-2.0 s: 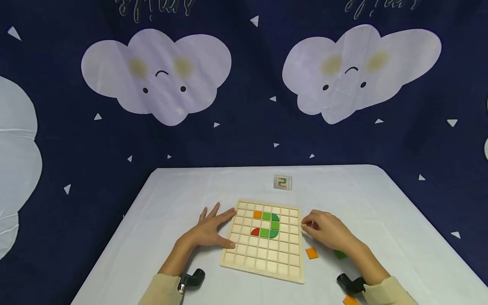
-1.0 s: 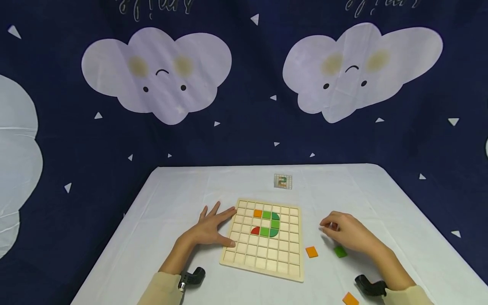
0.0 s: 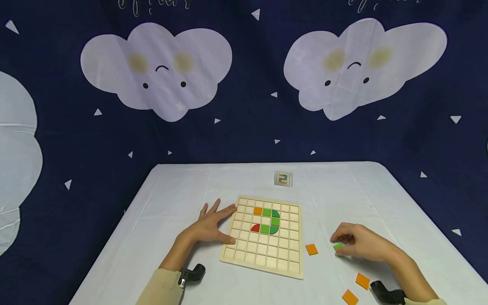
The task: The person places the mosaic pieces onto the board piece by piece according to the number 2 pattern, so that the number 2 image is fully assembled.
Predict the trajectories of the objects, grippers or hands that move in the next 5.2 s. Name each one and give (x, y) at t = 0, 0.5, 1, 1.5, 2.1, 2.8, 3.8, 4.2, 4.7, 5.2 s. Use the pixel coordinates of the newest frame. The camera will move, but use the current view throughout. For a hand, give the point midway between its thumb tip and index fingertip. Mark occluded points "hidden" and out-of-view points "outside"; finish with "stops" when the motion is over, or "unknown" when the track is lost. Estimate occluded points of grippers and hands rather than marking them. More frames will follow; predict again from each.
light green square tile: (339, 247) (340, 248) (338, 246) (325, 238) (313, 233) (301, 231) (289, 228) (283, 228) (278, 226) (269, 228)
right hand: (335, 248) (337, 252) (335, 248) (323, 240) (312, 235) (298, 233) (286, 230) (281, 230) (275, 228) (267, 231)

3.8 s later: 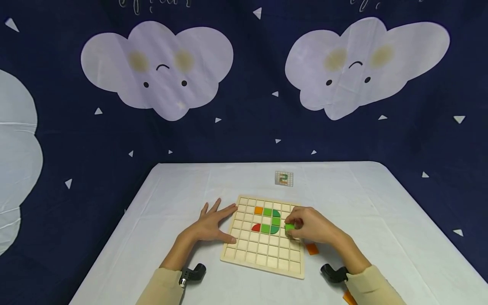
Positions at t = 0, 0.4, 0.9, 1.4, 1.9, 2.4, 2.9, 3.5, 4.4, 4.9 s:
light green square tile: (290, 228) (284, 227) (279, 226) (270, 228) (263, 231) (255, 235) stops
right hand: (287, 230) (281, 230) (276, 227) (268, 231) (259, 234) (253, 238) (252, 239) (258, 237) (277, 229) (290, 231)

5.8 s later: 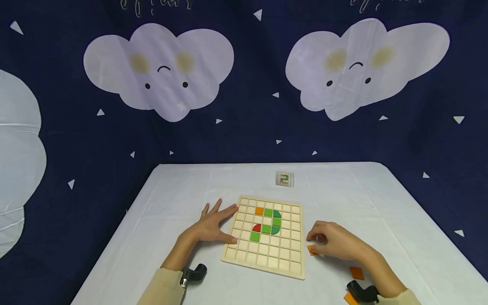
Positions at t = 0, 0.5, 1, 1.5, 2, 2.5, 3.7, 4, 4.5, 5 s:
orange square tile: (312, 251) (313, 250) (312, 251) (311, 247) (305, 243) (295, 238) (267, 239) (263, 242) (257, 244) (252, 246)
right hand: (309, 248) (313, 254) (312, 255) (311, 252) (306, 246) (294, 241) (268, 241) (264, 244) (258, 246) (253, 248)

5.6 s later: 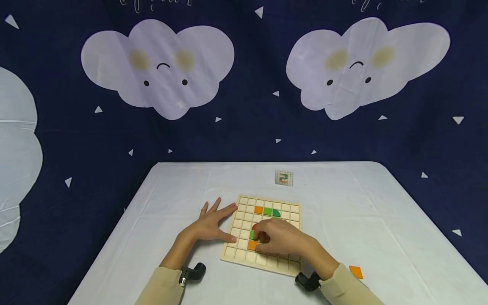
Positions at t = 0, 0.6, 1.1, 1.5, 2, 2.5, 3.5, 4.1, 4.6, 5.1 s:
right hand: (257, 245) (267, 242) (280, 241) (291, 239) (304, 238) (315, 242) (336, 256) (349, 269) (350, 271) (346, 268)

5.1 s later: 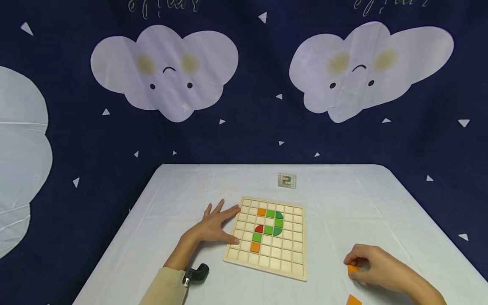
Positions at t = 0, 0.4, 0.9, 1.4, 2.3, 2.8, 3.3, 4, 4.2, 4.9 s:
orange square tile: (353, 269) (350, 267) (339, 257) (328, 248) (311, 239) (306, 233) (302, 230) (296, 231) (293, 232) (283, 237)
right hand: (349, 271) (350, 271) (338, 260) (327, 251) (311, 240) (307, 234) (302, 232) (293, 233) (290, 233) (281, 240)

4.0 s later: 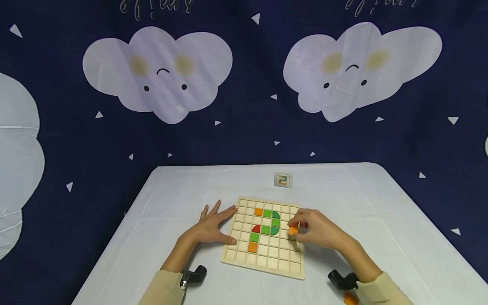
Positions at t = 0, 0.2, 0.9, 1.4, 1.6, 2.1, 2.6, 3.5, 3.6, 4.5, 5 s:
orange square tile: (293, 230) (289, 231) (280, 237) (271, 241) (268, 242) (263, 247) stops
right hand: (290, 233) (287, 233) (278, 239) (269, 244) (267, 245) (261, 250) (260, 251) (271, 244) (276, 242) (299, 247) (306, 249)

